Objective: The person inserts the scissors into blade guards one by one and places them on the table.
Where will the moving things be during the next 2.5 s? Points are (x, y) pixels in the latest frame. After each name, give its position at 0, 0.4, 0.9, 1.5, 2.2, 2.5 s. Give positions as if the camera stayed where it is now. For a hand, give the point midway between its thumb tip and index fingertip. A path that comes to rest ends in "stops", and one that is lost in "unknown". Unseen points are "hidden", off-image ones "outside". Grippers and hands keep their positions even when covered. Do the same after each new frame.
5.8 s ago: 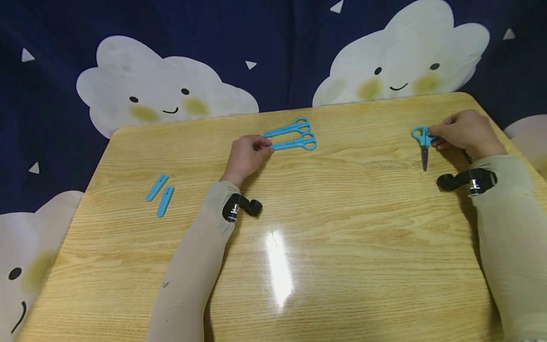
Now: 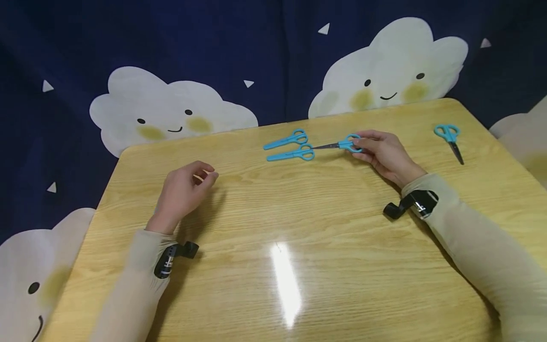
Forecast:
blue-handled scissors: (342, 144) (342, 146) (341, 145) (340, 145) (334, 147) (332, 149)
left hand: (218, 173) (207, 178) (190, 182) (178, 197) (176, 207) (180, 204)
right hand: (355, 137) (354, 137) (354, 137) (353, 137) (346, 139) (344, 140)

